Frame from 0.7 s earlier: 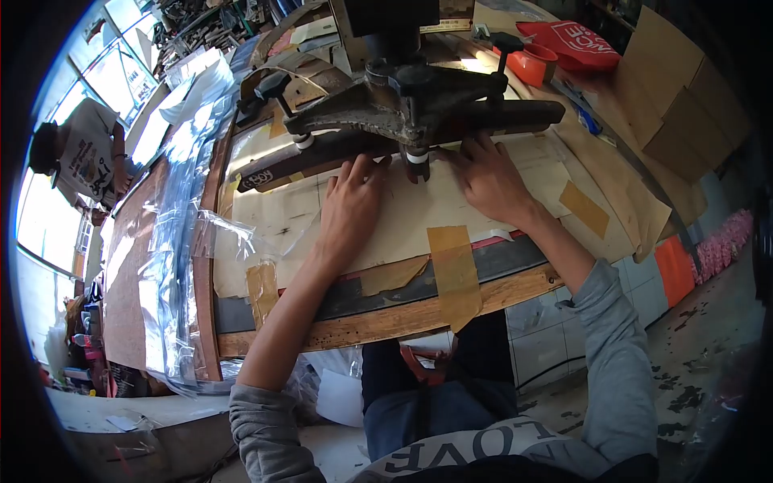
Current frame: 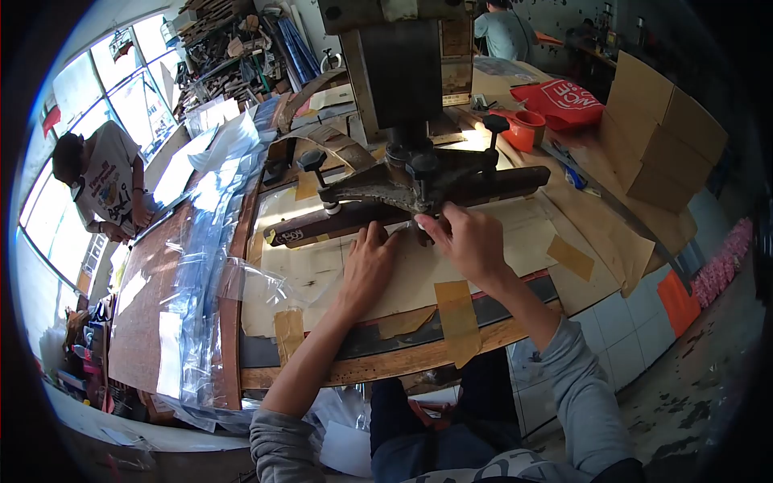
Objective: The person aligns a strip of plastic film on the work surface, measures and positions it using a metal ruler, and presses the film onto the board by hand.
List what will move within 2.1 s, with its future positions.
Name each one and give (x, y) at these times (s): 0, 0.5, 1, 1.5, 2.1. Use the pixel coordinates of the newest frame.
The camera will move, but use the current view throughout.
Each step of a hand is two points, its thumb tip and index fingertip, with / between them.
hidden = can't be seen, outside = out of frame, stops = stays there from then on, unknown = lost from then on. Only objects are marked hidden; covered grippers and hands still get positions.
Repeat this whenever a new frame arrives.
right hand: (417, 226)/(448, 236) (549, 176)/(552, 184) (507, 176)/(499, 172) (496, 181)/(500, 182) (511, 178)/(504, 181)

